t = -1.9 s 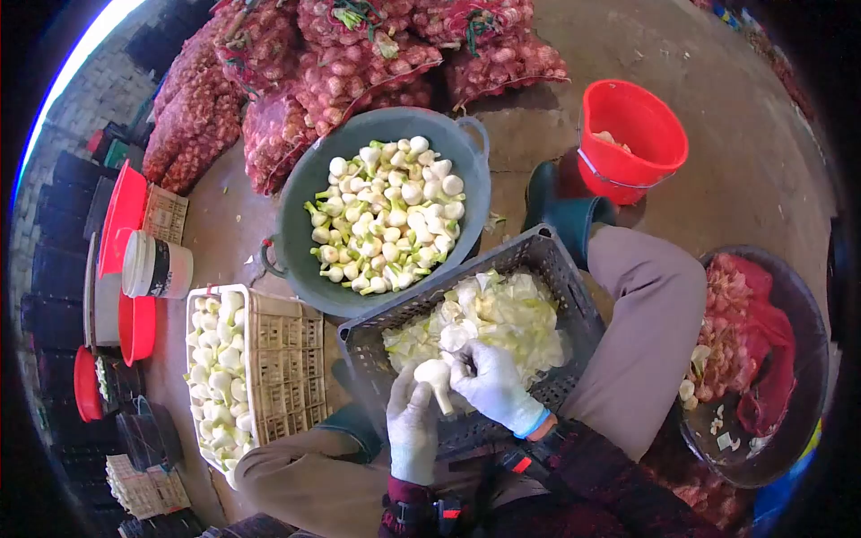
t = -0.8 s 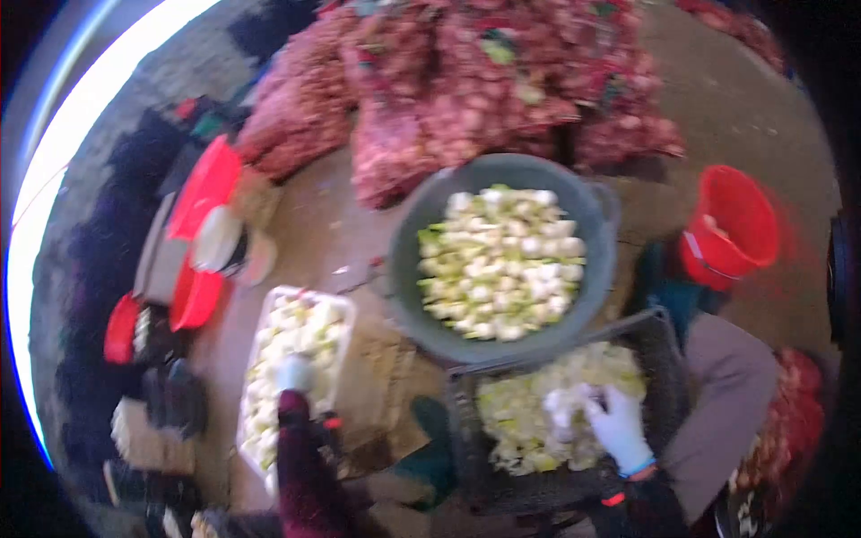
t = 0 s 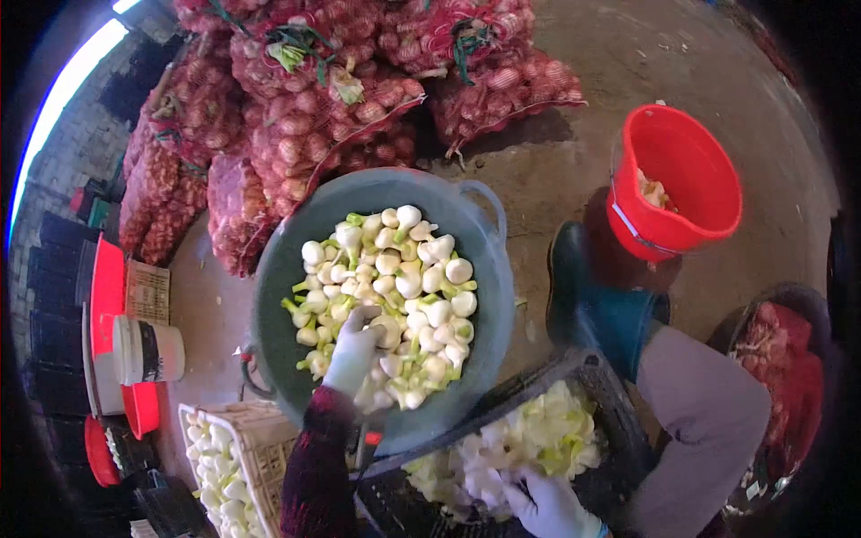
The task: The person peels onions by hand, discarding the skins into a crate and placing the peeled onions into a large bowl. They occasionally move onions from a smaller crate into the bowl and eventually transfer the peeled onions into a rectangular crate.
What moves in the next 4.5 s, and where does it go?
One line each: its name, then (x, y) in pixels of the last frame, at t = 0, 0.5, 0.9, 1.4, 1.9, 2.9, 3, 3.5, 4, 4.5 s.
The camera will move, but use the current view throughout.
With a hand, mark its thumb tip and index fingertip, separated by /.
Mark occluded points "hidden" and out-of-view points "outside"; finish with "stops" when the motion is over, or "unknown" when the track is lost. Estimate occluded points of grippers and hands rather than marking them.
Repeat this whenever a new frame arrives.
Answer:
white onion bulb: (383, 331) outside outside outside outside outside outside outside outside (202, 499)
small paring knife: hidden hidden outside outside outside (489, 531) (497, 518) (508, 524) (522, 531) hidden
left hand: (383, 326)/(382, 309) outside outside outside outside outside/(446, 537) outside/(447, 536) outside outside (202, 498)/(193, 481)
right hand: (507, 492)/(509, 484) outside outside outside outside (474, 535)/(480, 533) (480, 531)/(483, 529) outside outside (513, 490)/(515, 479)

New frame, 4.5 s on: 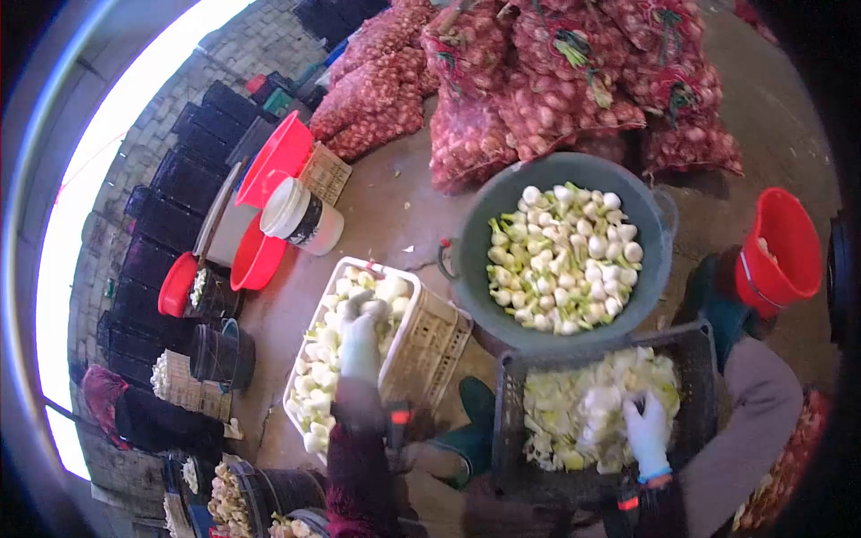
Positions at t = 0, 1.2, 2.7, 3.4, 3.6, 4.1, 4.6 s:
white onion bulb: hidden (588, 265) (560, 442) (570, 430) (585, 423) (568, 424) (578, 423)
small paring knife: hidden hidden hidden (595, 439) (608, 427) (620, 415) (632, 404)
left hand: (380, 305)/(373, 293) (588, 253)/(588, 255) (565, 444)/(560, 427) (562, 439)/(566, 414) (576, 431)/(576, 409) (569, 441)/(577, 428) (572, 437)/(585, 431)
right hand: (629, 402)/(630, 399) (632, 383)/(628, 376) (580, 438)/(582, 434) (583, 437)/(590, 435) (599, 422)/(605, 422) (593, 440)/(604, 431) (624, 399)/(627, 400)

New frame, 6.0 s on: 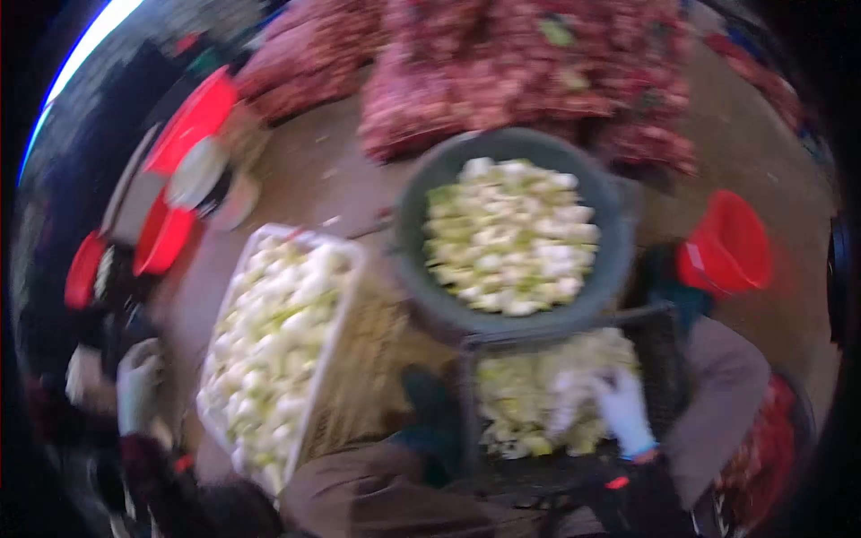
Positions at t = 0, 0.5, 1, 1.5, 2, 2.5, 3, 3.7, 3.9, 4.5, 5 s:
white onion bulb: hidden hidden (524, 279) (548, 427) (555, 432) (556, 429) (553, 422) (558, 408) (559, 407) (545, 417) (517, 402)
small paring knife: hidden hidden hidden hidden (601, 430) (604, 428) (606, 426) (628, 383) (630, 380) (639, 370) hidden
left hand: (164, 361)/(165, 346) (526, 260)/(528, 249) (540, 270)/(536, 264) (555, 428)/(559, 411) (574, 431)/(569, 414) (585, 432)/(564, 409) (580, 437)/(566, 411) (570, 429)/(560, 412) (584, 434)/(568, 407) (577, 437)/(577, 414) (544, 432)/(552, 409)
right hand: (598, 382)/(597, 375) (627, 372)/(619, 371) (621, 375)/(613, 358) (575, 444)/(574, 421) (593, 439)/(592, 426) (583, 411)/(584, 411) (593, 437)/(586, 427) (611, 381)/(610, 389) (612, 405)/(618, 399) (624, 375)/(626, 374) (587, 436)/(592, 398)

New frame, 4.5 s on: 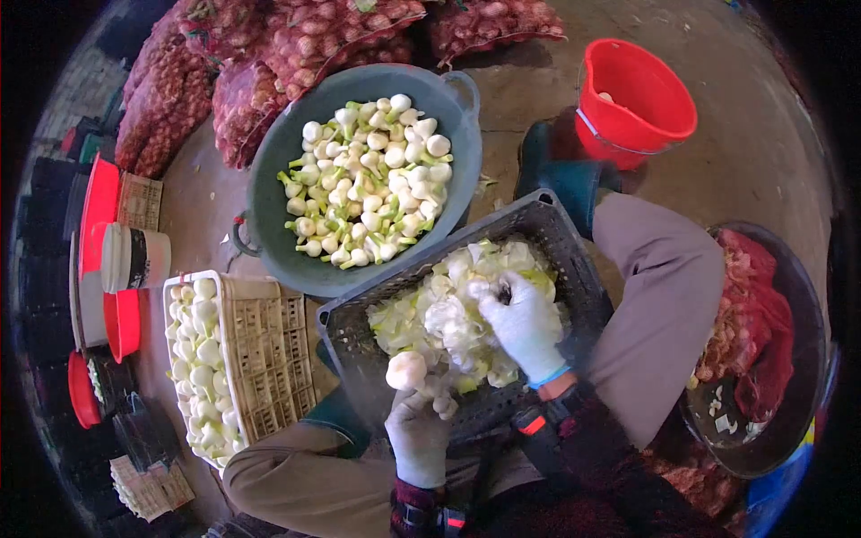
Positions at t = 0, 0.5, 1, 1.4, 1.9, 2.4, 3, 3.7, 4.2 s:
white onion bulb: (406, 371) (365, 366) (418, 367) (528, 208) (655, 85) hidden hidden hidden hidden
white onion bulb: hidden hidden hidden hidden hidden (349, 118) (415, 336) (429, 376) (430, 355)
left hand: (426, 393)/(428, 365) (370, 400)/(374, 373) (432, 390)/(438, 379) (548, 236)/(561, 211) (436, 178)/(438, 171) (356, 126)/(345, 116) (426, 332)/(404, 322) (435, 377)/(433, 362) (423, 378)/(408, 359)
right hand: (478, 304)/(487, 300) (390, 407)/(385, 363) (454, 323)/(453, 319) (485, 315)/(479, 320) (495, 324)/(491, 317) (478, 295)/(469, 286) (447, 361)/(441, 322) (450, 387)/(458, 367) (443, 361)/(444, 352)

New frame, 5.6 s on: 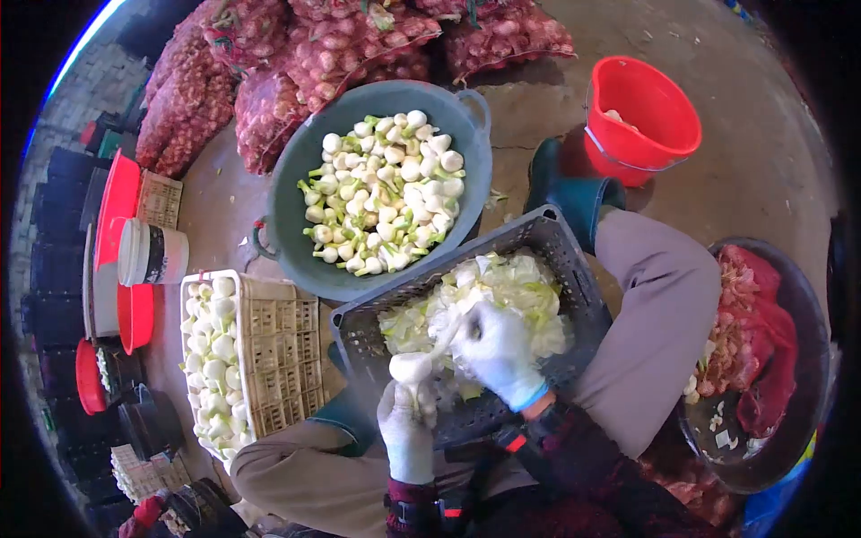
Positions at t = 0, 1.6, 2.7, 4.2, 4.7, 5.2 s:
large white onion bulb: hidden hidden (379, 403) (400, 415) (402, 381) (423, 365)

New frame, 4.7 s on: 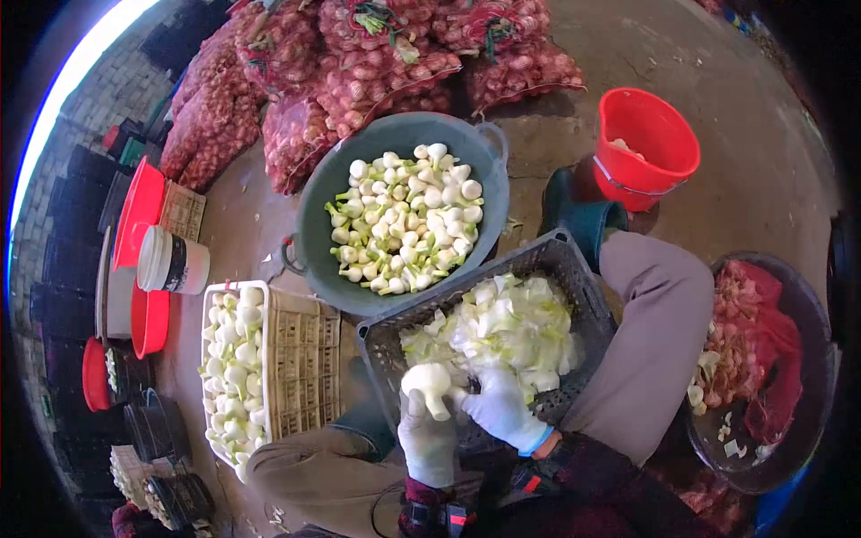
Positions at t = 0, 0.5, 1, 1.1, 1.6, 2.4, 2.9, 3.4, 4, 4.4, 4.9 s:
large white onion bulb: (426, 383) (445, 371) (338, 420) (216, 427) (192, 433) hidden hidden hidden hidden hidden hidden
small white onion bulb: hidden hidden hidden hidden hidden hidden (346, 241) (406, 371) (451, 388) (454, 382) (458, 366)
small paring knife: (468, 386) hidden hidden hidden hidden hidden hidden hidden (483, 378) (485, 375) (487, 372)
left hand: (411, 392)/(429, 371) (442, 388)/(446, 377) (315, 449)/(323, 423) (223, 458)/(216, 435) (194, 440)/(187, 431) (335, 262)/(340, 243) (351, 253)/(347, 238) (415, 383)/(395, 355) (455, 397)/(438, 369) (446, 382)/(436, 356) (447, 366)/(444, 349)
right hand: (449, 393)/(458, 381) (475, 366)/(482, 358) (496, 347)/(500, 347) (507, 334)/(510, 333) (521, 326)/(527, 325) (460, 345)/(467, 346) (457, 330)/(461, 327) (431, 392)/(421, 352) (466, 385)/(472, 381) (477, 353)/(483, 352) (473, 374)/(479, 362)

